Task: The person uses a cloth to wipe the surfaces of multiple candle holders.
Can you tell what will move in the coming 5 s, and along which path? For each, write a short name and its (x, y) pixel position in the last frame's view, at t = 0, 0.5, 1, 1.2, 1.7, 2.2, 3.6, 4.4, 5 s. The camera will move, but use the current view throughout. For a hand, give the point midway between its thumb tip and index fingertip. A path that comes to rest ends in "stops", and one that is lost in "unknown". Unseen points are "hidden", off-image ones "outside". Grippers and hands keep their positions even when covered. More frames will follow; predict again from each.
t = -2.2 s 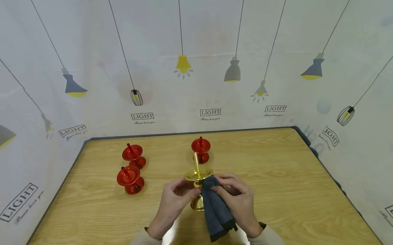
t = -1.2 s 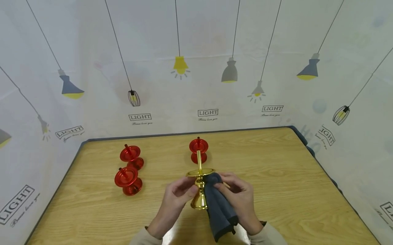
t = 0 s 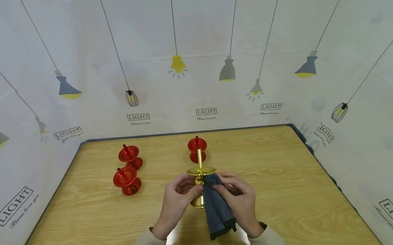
gold candle holder: (200, 181) (200, 180) (197, 178) (199, 176) (201, 174) (198, 171) stops
red candle holder: (127, 181) (127, 181) (127, 181) (127, 181) (127, 181) (127, 181) (182, 207) (184, 203) (183, 218)
dark blue-gray cloth: (217, 206) (214, 207) (229, 187) (241, 187) (244, 194) (225, 202) (204, 222) (203, 219) (207, 225)
left hand: (202, 178) (204, 179) (199, 174) (198, 174) (201, 172) (129, 173) (191, 201) (190, 203) (190, 206)
right hand: (215, 179) (213, 181) (236, 168) (246, 167) (251, 172) (230, 178) (203, 192) (206, 188) (207, 194)

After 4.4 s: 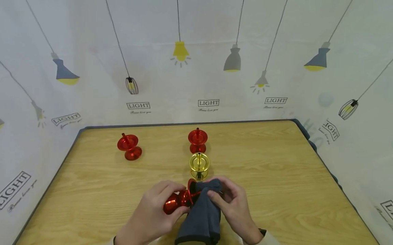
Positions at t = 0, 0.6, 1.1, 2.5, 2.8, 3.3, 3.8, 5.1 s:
red candle holder: (184, 198) (183, 212) (187, 194) (187, 212) (189, 202) (184, 206) (188, 198) (187, 202)
dark blue-gray cloth: (203, 214) (207, 221) (203, 210) (213, 219) (210, 215) (207, 216) (206, 213) (210, 216)
right hand: (207, 183) (208, 189) (211, 180) (211, 195) (213, 186) (211, 191) (213, 185) (213, 187)

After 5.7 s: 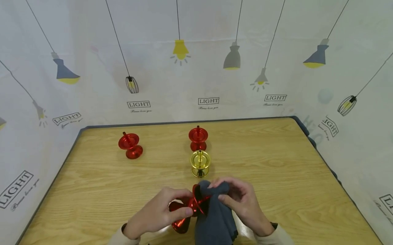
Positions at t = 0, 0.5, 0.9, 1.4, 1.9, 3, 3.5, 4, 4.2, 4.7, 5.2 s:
red candle holder: (189, 208) (195, 192) (192, 209) (195, 194) (195, 197) (188, 202) (191, 197) (191, 196) (191, 197) (195, 190) (194, 194)
dark blue-gray cloth: (216, 214) (214, 208) (218, 216) (214, 209) (217, 211) (206, 207) (211, 204) (208, 202) (210, 202) (211, 196) (212, 198)
left hand: (197, 201) (199, 192) (201, 201) (200, 193) (202, 197) (193, 192) (194, 188) (197, 188) (196, 186) (201, 186) (199, 186)
right hand: (215, 186) (219, 178) (217, 187) (218, 180) (217, 180) (200, 189) (205, 180) (204, 182) (205, 179) stops

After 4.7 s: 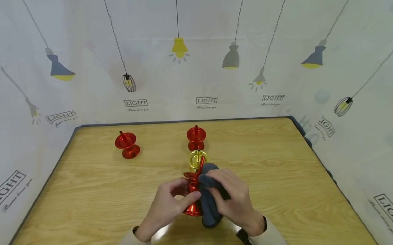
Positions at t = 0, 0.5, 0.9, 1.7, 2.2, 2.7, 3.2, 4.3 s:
red candle holder: (193, 191) (193, 195) (192, 192) (192, 191) (191, 200) (194, 192) (199, 187) (196, 186)
dark blue-gray cloth: (211, 197) (211, 199) (209, 198) (210, 192) (209, 201) (213, 192) (217, 191) (212, 195)
right hand: (206, 178) (207, 178) (205, 181) (206, 181) (210, 185) (211, 182) (214, 174) (209, 172)

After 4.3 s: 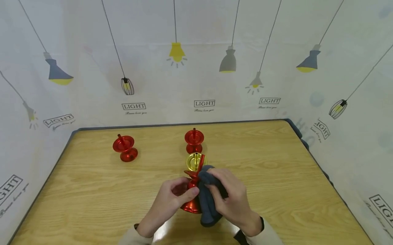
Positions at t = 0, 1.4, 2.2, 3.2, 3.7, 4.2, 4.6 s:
red candle holder: (194, 189) (198, 188) (200, 193) (193, 191) (191, 195) (188, 199) (183, 186)
dark blue-gray cloth: (209, 197) (216, 194) (217, 197) (209, 196) (210, 200) (208, 206) (214, 199)
left hand: (200, 183) (199, 184) (202, 184) (200, 185) (197, 187) (193, 188) (186, 178)
right hand: (207, 175) (210, 172) (212, 174) (205, 179) (204, 177) (203, 180) (216, 173)

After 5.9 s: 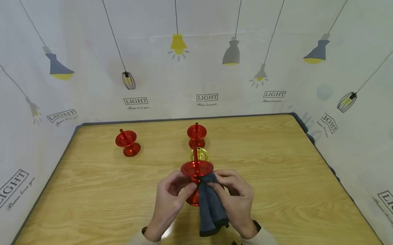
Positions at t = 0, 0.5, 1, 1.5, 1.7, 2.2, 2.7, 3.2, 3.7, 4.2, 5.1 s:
dark blue-gray cloth: (211, 204) (213, 209) (210, 208) (215, 206) (211, 204) (217, 212) (213, 210) (213, 209) (219, 212) (216, 208) (214, 204)

